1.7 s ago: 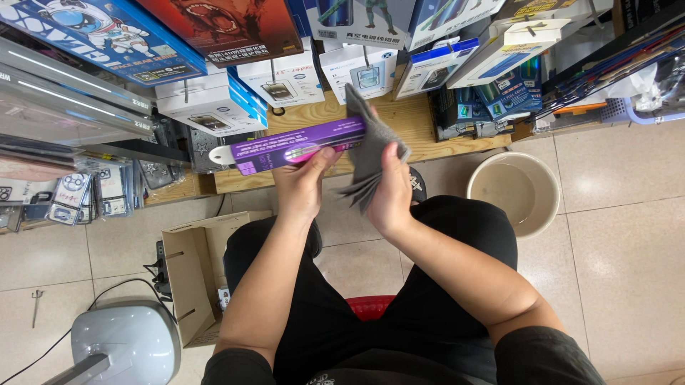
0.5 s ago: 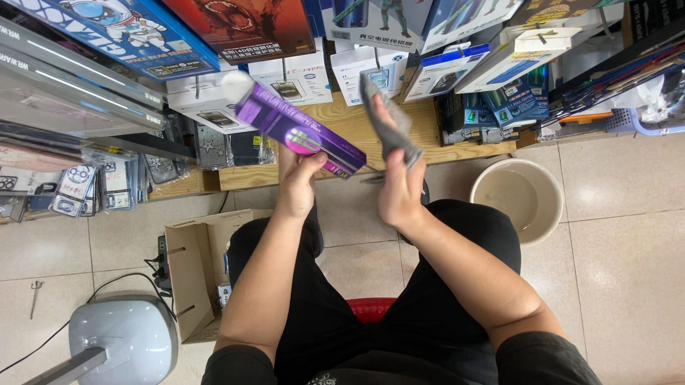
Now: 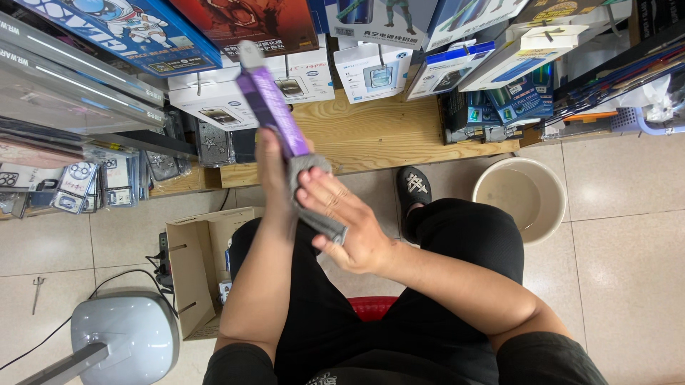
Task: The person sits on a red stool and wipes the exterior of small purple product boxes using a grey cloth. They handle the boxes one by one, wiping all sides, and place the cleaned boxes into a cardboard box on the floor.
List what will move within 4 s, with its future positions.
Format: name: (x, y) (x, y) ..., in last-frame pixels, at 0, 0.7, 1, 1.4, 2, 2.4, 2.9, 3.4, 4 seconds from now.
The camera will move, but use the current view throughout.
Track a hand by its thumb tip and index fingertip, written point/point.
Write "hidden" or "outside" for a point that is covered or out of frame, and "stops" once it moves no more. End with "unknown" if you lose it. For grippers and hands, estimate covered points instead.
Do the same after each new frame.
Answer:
purple product box: (276, 120) (318, 116) (290, 120) (344, 155) (281, 115) (342, 150) (329, 143) (341, 144) (372, 143)
grey cloth: (310, 195) (325, 170) (309, 193) (356, 136) (303, 196) (351, 150) (408, 131) (348, 156) (411, 119)
left hand: (268, 138)/(295, 133) (296, 134)/(297, 104) (268, 123)/(284, 96) (332, 146)/(354, 121) (260, 122)/(271, 95) (331, 156)/(354, 121) (317, 133)/(319, 104) (333, 152)/(347, 125) (373, 164)/(363, 125)
right hand: (312, 245)/(299, 192) (328, 226)/(311, 169) (303, 264)/(280, 208) (336, 186)/(343, 124) (293, 252)/(285, 196) (333, 190)/(342, 132) (422, 121)/(391, 75) (333, 186)/(339, 129) (443, 101)/(401, 72)

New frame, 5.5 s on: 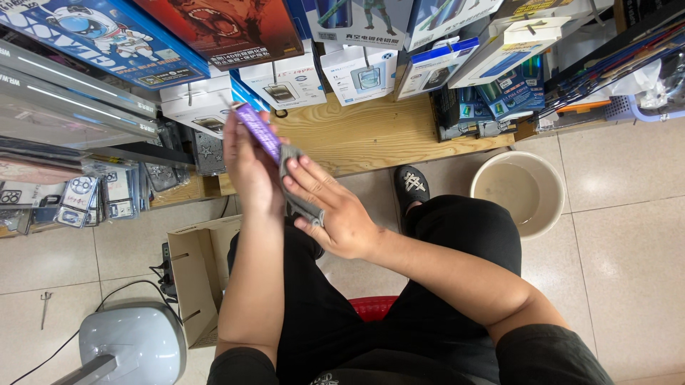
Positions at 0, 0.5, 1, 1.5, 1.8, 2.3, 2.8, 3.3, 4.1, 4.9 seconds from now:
purple product box: (262, 136) (251, 134) (299, 148) (341, 151) (342, 161) (283, 131) (221, 153) (246, 153) (191, 188) (209, 269)
grey cloth: (298, 187) (303, 187) (373, 142) (379, 162) (377, 140) (311, 169) (332, 188) (333, 202) (352, 184) (394, 188)
left hand: (240, 128)/(241, 109) (250, 122)/(233, 108) (303, 139)/(291, 114) (339, 162)/(338, 131) (339, 167)/(344, 136) (282, 135)/(287, 102) (191, 151)/(203, 125) (286, 139)/(258, 120) (240, 155)/(225, 143) (231, 261)/(231, 264)
right hand: (292, 220)/(283, 179) (297, 214)/(288, 180) (405, 126)/(356, 139) (394, 172)/(350, 144) (390, 136)/(356, 124) (306, 222)/(289, 170) (358, 165)/(346, 174) (350, 163)/(322, 163) (383, 149)/(366, 148) (415, 161)/(394, 152)

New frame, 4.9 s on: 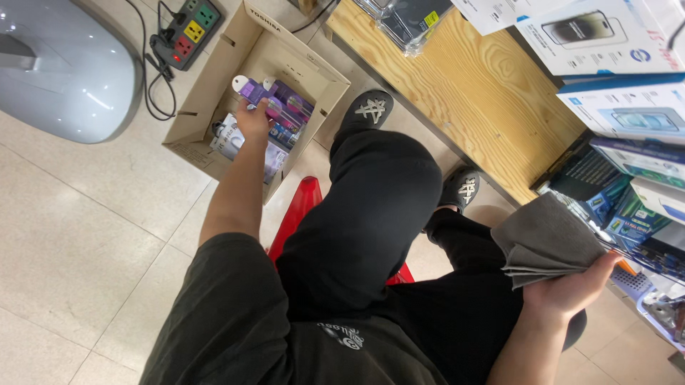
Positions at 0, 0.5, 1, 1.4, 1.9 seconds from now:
purple product box: (268, 104) (288, 91) (291, 89) (300, 98) (300, 98)
grey cloth: (546, 241) (533, 218) (530, 219) (523, 212) (486, 283)
left hand: (264, 99)/(260, 101) (287, 103)/(277, 106) (292, 103)/(288, 108) (279, 123)/(271, 121) (461, 291)/(490, 246)
right hand: (617, 256)/(588, 217) (603, 228)/(573, 201) (598, 228)/(571, 201) (552, 220)/(541, 214) (527, 278)/(497, 276)

